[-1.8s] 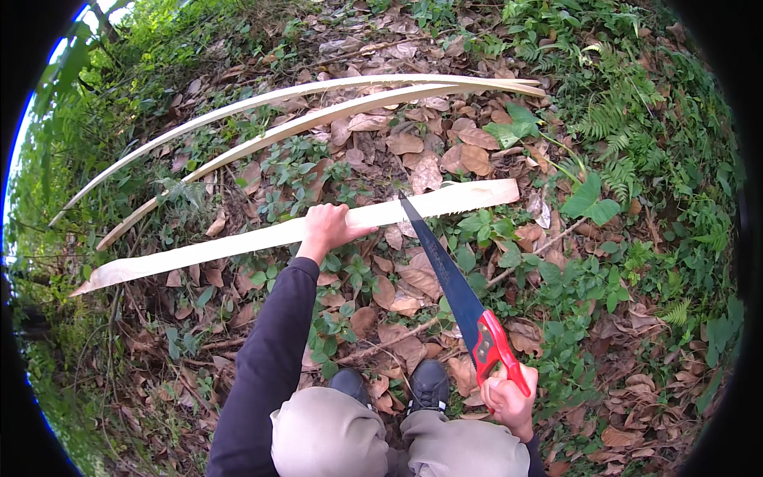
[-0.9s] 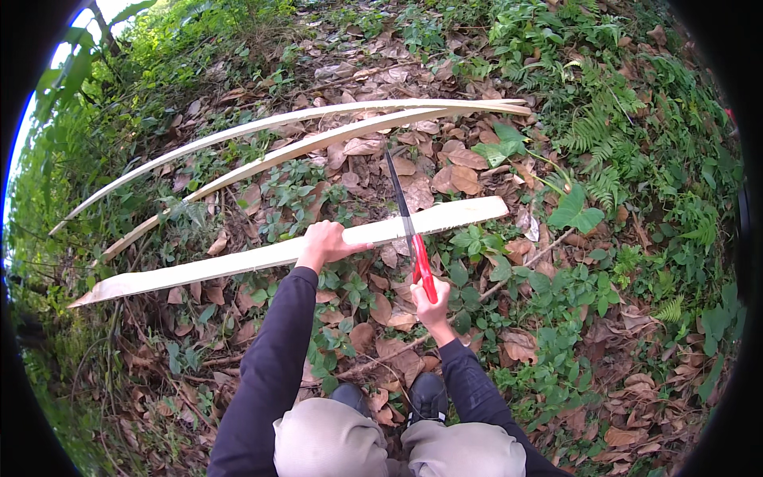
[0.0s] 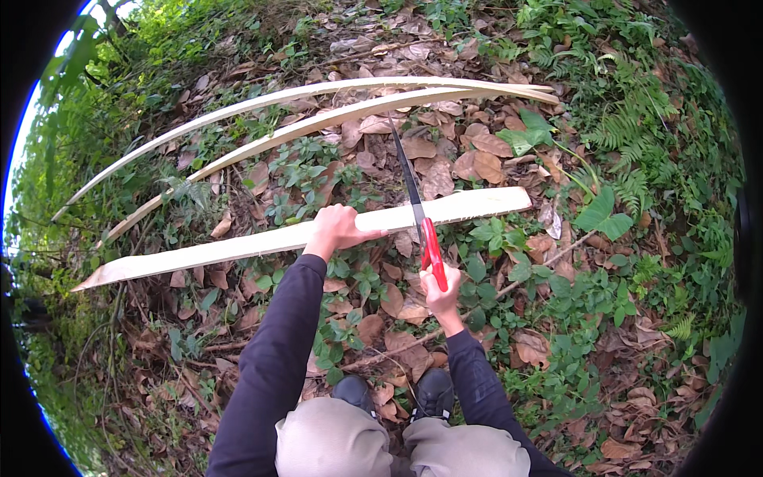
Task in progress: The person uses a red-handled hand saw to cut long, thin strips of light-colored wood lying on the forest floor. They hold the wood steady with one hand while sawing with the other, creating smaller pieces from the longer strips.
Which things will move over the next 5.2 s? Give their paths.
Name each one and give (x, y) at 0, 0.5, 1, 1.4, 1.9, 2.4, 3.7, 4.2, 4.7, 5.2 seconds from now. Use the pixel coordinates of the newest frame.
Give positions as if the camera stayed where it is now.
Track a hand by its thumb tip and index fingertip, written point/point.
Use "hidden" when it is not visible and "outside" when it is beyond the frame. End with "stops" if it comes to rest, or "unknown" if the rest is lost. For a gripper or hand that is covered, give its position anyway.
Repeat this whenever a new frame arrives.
red-handled hand saw: (418, 213) (415, 211) (416, 212) (420, 230) (449, 308) (485, 292) (414, 202) (418, 229) (437, 294) (431, 294)
right hand: (423, 272)/(426, 280) (419, 271)/(423, 279) (422, 270)/(425, 278) (428, 288)/(431, 297) (460, 383)/(468, 395) (495, 396)/(497, 405) (424, 260)/(428, 269) (428, 287)/(430, 297) (446, 363)/(455, 374) (436, 373)/(444, 381)

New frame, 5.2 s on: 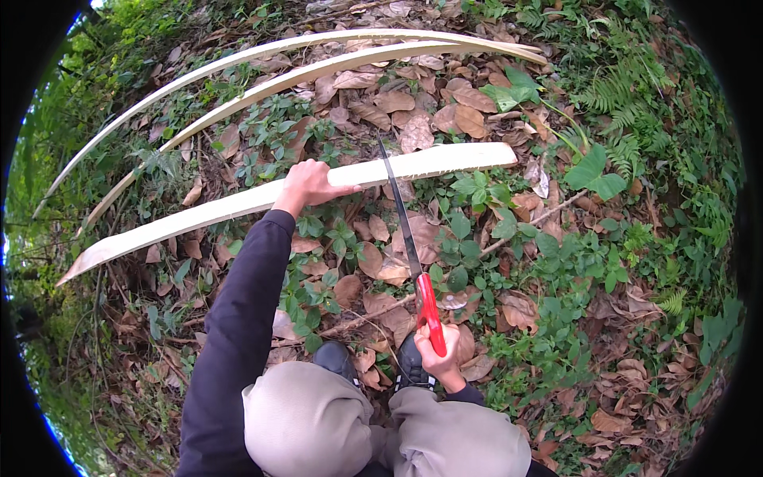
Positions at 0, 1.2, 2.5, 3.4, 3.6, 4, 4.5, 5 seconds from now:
red-handled hand saw: (411, 253) (398, 166) (407, 216) (455, 318) (465, 300) (485, 295) (459, 258) (421, 235)
wide pale wooden strip with a pointed end: (272, 196) (268, 197) (269, 200) (258, 189) (261, 192) (264, 185) (281, 166) (284, 190)
left hand: (356, 191)/(318, 187) (358, 193)/(321, 186) (359, 196)/(321, 188) (353, 187)/(319, 173) (332, 194)/(316, 166) (315, 187)/(310, 168) (324, 162)/(300, 160) (339, 178)/(311, 188)
right hand: (419, 337)/(428, 346) (407, 230)/(412, 238) (414, 284)/(416, 295) (441, 389)/(447, 398) (462, 381)/(467, 390) (474, 375)/(480, 383) (448, 344)/(456, 354) (419, 304)/(424, 312)

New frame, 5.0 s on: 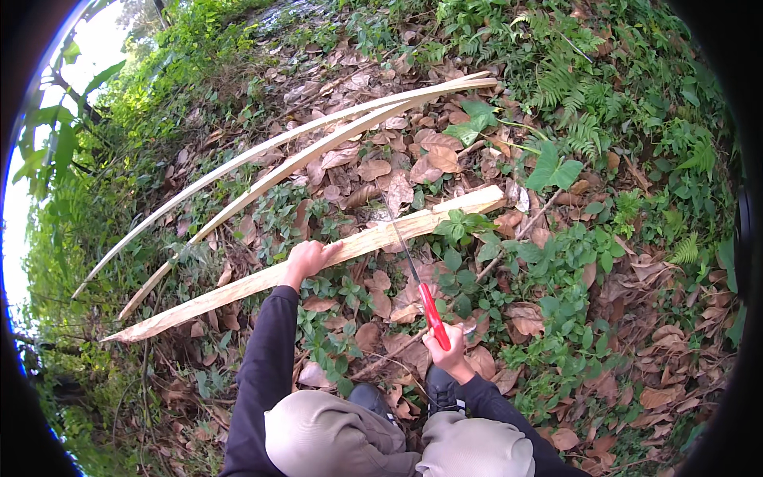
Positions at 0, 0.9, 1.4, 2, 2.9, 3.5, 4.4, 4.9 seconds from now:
red-handled hand saw: (415, 277) (400, 259) (408, 275) (400, 261) (401, 253) (411, 277) (403, 269) (401, 280)
right hand: (427, 336)/(434, 341) (414, 314)/(422, 320) (420, 326)/(428, 333) (414, 318)/(421, 325) (421, 309)/(424, 316) (424, 343)/(433, 349) (425, 320)/(427, 337) (414, 331)/(417, 351)

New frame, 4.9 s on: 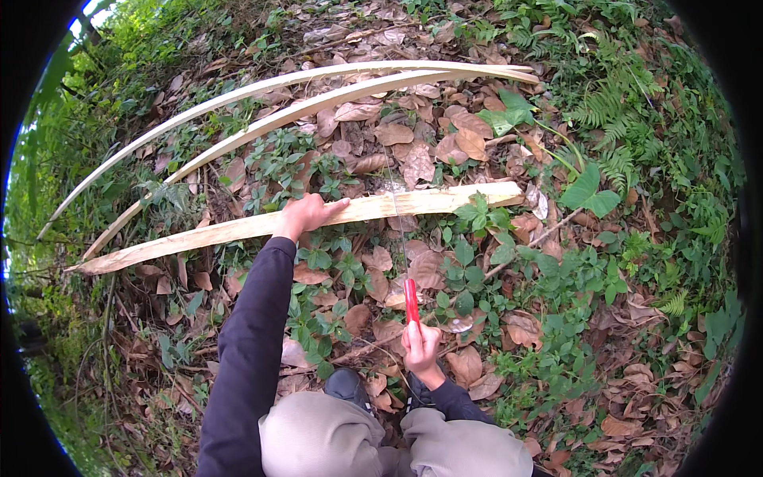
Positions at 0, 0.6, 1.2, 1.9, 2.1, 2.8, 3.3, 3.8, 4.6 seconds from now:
red-handled hand saw: (407, 265) (411, 277) (413, 267) (413, 248) (410, 249) (414, 239) (409, 231) stops
left hand: (346, 204)/(315, 219) (340, 206)/(309, 221) (346, 204)/(313, 218) (348, 213)/(341, 206) (346, 217)/(340, 206) (353, 220)/(344, 212) (354, 225)/(345, 216) (374, 204)/(346, 214) (357, 195)/(346, 208)
right hand: (414, 323)/(411, 344) (425, 335)/(422, 354) (432, 325)/(427, 345) (436, 302)/(431, 328) (432, 300)/(426, 326) (439, 290)/(433, 314) (434, 283)/(428, 307) (428, 281)/(424, 305) (435, 279)/(429, 300)

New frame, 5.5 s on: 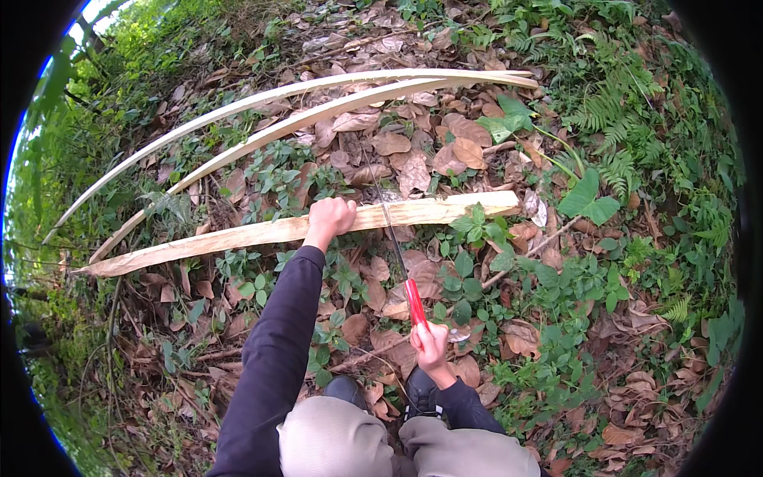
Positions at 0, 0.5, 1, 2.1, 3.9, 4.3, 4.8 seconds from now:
red-handled hand saw: (403, 268) (402, 268) (400, 262) (451, 290) (414, 242) (405, 233) (405, 233)
wide pale wooden strip with a pointed end: (288, 229) (288, 228) (287, 227) (286, 221) (315, 216) (306, 217) (301, 220)
left hand: (349, 201)/(338, 212) (349, 200)/(338, 212) (350, 200)/(340, 213) (336, 223)/(329, 210) (331, 216)/(318, 210) stops
right hand: (420, 323)/(419, 342) (416, 325)/(413, 343) (413, 318)/(412, 338) (455, 354)/(450, 371) (424, 299)/(419, 321) (419, 287)/(414, 307) (421, 289)/(417, 309)

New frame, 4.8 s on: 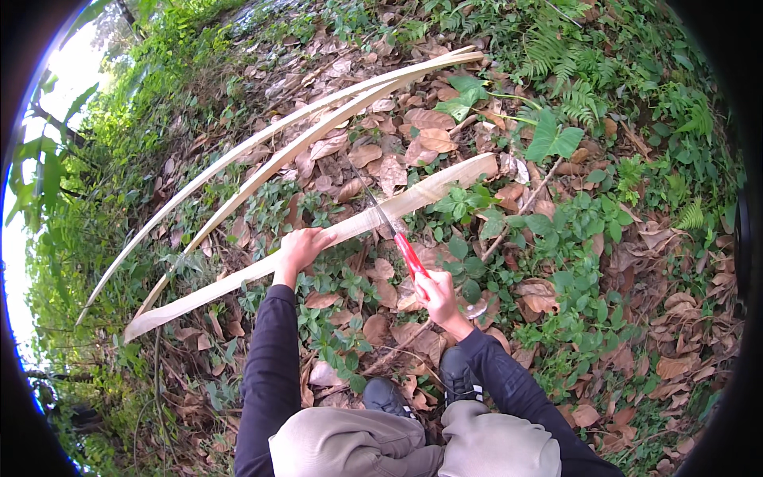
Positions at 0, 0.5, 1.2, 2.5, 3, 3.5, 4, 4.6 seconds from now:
left hand: (334, 237)/(322, 235) (337, 237)/(324, 236) (352, 233)/(337, 227) (364, 228)/(350, 225) (367, 229)/(353, 224) (364, 229)/(351, 227) (369, 230)/(358, 227) (360, 227)/(334, 234)
right hand: (420, 275)/(423, 295) (413, 264)/(417, 286) (412, 258)/(415, 281) (422, 269)/(424, 296) (417, 270)/(418, 296) (415, 263)/(419, 291) (415, 268)/(416, 294) (408, 267)/(410, 288)

